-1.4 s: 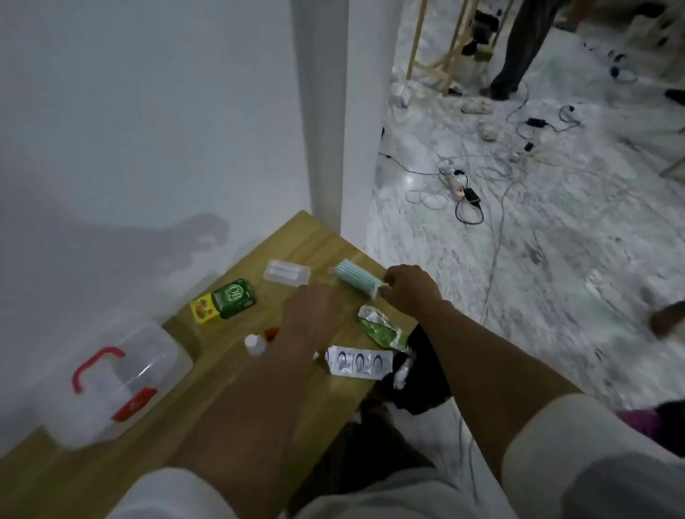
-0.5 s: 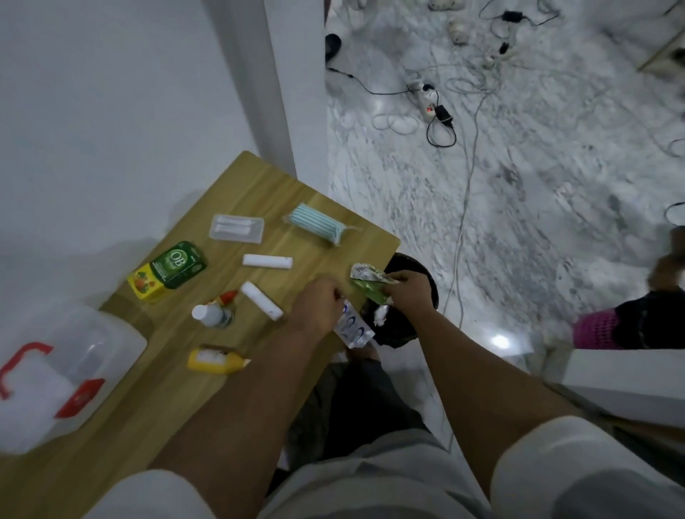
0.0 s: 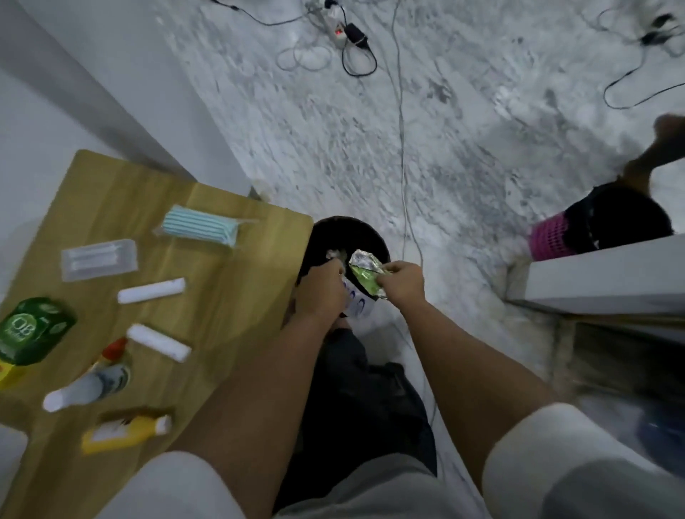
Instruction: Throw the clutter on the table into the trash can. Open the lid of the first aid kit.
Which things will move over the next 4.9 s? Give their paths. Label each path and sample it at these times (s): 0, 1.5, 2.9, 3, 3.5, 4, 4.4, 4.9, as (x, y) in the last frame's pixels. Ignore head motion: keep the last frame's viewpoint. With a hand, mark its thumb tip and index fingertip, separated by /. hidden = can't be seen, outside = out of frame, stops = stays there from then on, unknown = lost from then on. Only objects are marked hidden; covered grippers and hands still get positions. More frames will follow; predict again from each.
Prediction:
translucent first aid kit with red handle and latch: (9, 455) (38, 384) (12, 430) (14, 428) (15, 427) (43, 413) (54, 400) (45, 399)
left hand: (335, 277)/(338, 276) outside outside outside outside outside outside outside
right hand: (378, 280)/(379, 274) outside outside outside outside outside outside outside

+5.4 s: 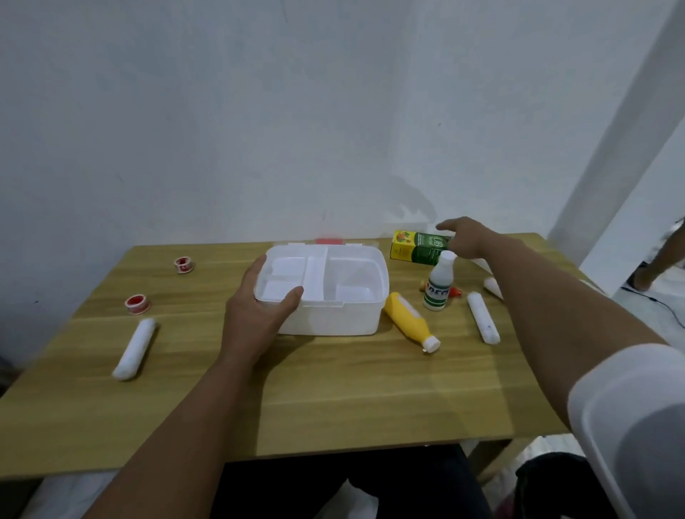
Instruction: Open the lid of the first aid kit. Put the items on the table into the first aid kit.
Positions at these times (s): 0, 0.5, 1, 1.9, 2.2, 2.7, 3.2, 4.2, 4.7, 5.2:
green and yellow carton: (420, 247) (428, 221) (371, 275) (331, 291) (328, 293) (337, 295) stops
small clear plastic case: (484, 263) (484, 263) (484, 263) (484, 263) (484, 263) (484, 263) (484, 263) (375, 235) (333, 282) hidden
left hand: (298, 290)/(265, 255) (299, 289)/(267, 253) (305, 302)/(267, 257) (304, 319)/(286, 257) (300, 318)/(285, 255) (300, 317)/(290, 256) (308, 310)/(294, 255) stops
right hand: (449, 248)/(441, 231) (448, 239)/(455, 214) (401, 275)/(402, 252) (339, 300)/(336, 293) (337, 295)/(332, 285) (523, 225)/(512, 222) (533, 277)/(531, 264) (405, 248)/(395, 225) (330, 297)/(325, 273) (413, 217)/(409, 213)

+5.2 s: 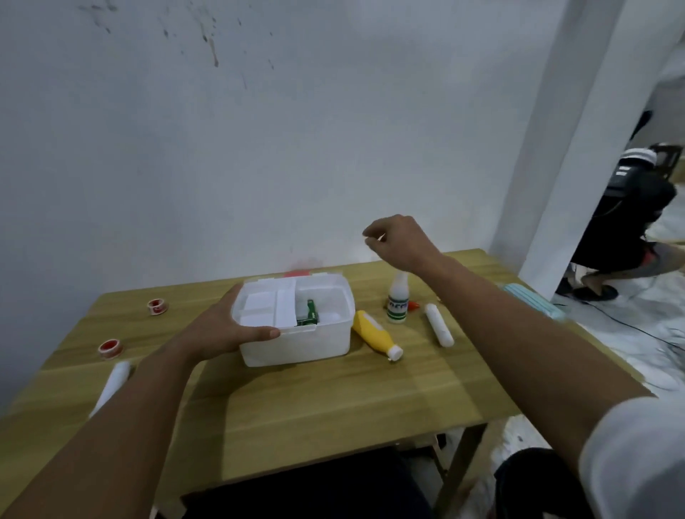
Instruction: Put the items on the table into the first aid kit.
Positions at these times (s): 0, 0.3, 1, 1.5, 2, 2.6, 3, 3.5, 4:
pack of light blue face masks: (535, 302) (478, 286) (367, 254) (308, 320) hidden hidden hidden hidden hidden
white bottle with green label: (398, 297) (398, 297) (398, 297) (398, 297) (398, 297) (399, 311) (394, 296) (329, 290) (327, 298)
right hand: (369, 242)/(366, 239) (502, 289)/(511, 288) (379, 265)/(374, 240) (325, 322)/(319, 310) (304, 327)/(301, 321) (391, 281)/(388, 280) (397, 273)/(396, 269) (329, 270)/(330, 260) (344, 278)/(336, 261)

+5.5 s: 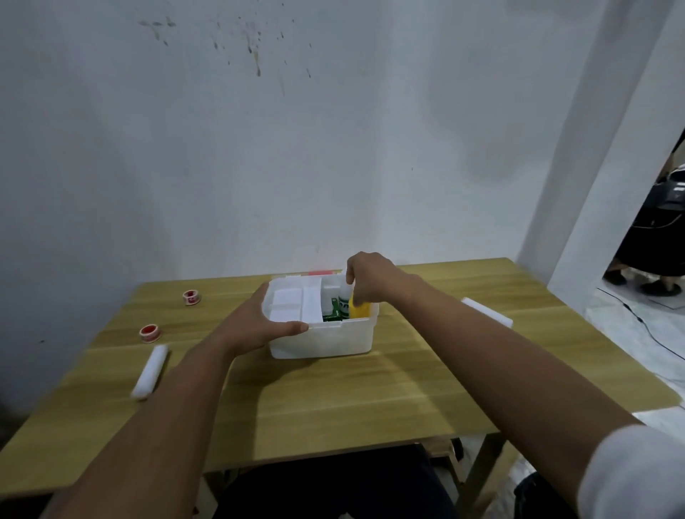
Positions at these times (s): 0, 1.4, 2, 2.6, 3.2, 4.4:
white gauze roll: (488, 312) hidden hidden hidden (473, 319) (364, 296)
white gauze roll: hidden hidden hidden (467, 325) (468, 322) (357, 298)
right hand: (359, 305)/(357, 286) (348, 292)/(341, 291) (341, 285)/(335, 281) (458, 310)/(475, 312) (458, 309)/(469, 308) (352, 298)/(357, 264)

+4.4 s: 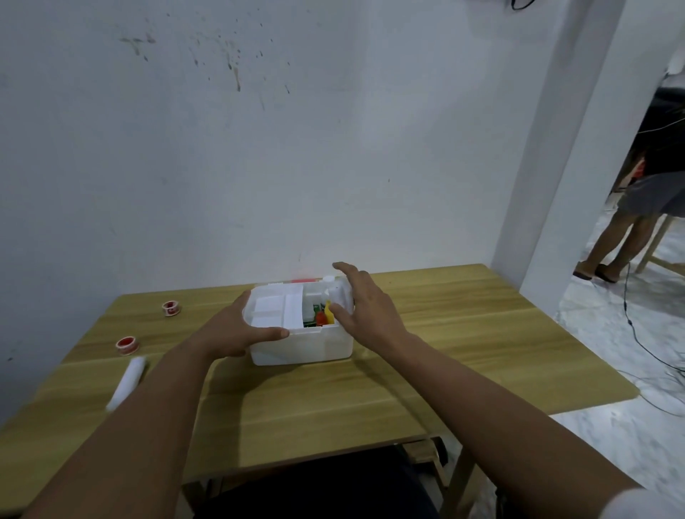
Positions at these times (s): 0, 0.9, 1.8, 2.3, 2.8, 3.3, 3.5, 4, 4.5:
red and white tape roll: (126, 344) (126, 344) (125, 340) (161, 315) hidden hidden hidden hidden (256, 325)
red and white tape roll: (170, 307) (170, 307) (170, 307) (170, 307) (179, 307) (251, 286) (277, 303) (275, 315) (271, 315)
left hand: (289, 331)/(269, 291) (288, 331)/(270, 291) (127, 344)/(121, 349) (166, 322)/(162, 320) (181, 309)/(175, 317) (258, 284)/(252, 287) (283, 302)/(277, 307) (270, 313)/(257, 321) (212, 300)/(218, 297)
right hand: (331, 304)/(336, 270) (330, 312)/(335, 312) (330, 338)/(331, 284) (333, 342)/(337, 279) (332, 340)/(338, 278) (331, 339)/(332, 284) stops

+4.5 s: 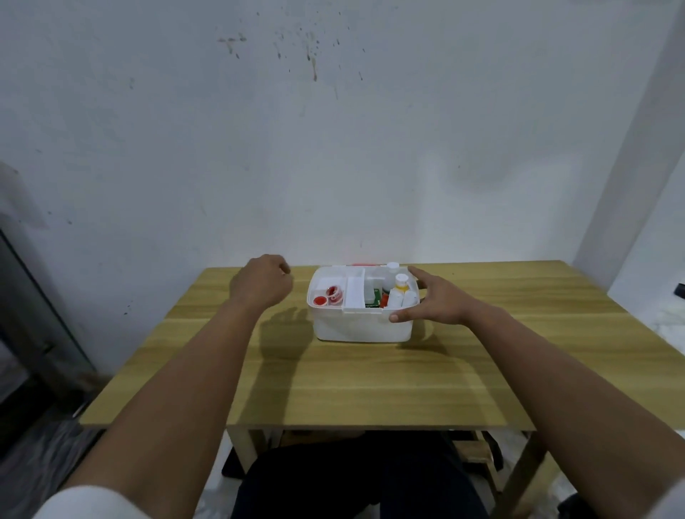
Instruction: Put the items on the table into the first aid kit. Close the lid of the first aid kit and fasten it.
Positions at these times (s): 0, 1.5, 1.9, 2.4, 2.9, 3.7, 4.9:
translucent first aid kit with red handle and latch: (363, 305) (362, 305) (363, 305) (363, 302) (362, 302) (365, 307) (371, 260)
left hand: (284, 275)/(289, 273) (348, 270)/(338, 263) (340, 290)/(329, 264) (332, 235)/(319, 249) (321, 231)/(330, 253) (353, 325)/(331, 268) (359, 274)/(344, 231)
right hand: (391, 319)/(395, 273) (395, 281)/(405, 260) (401, 253)/(398, 269) (399, 234)/(403, 257) (400, 241)/(392, 253) (377, 328)/(398, 277) (378, 273)/(394, 235)

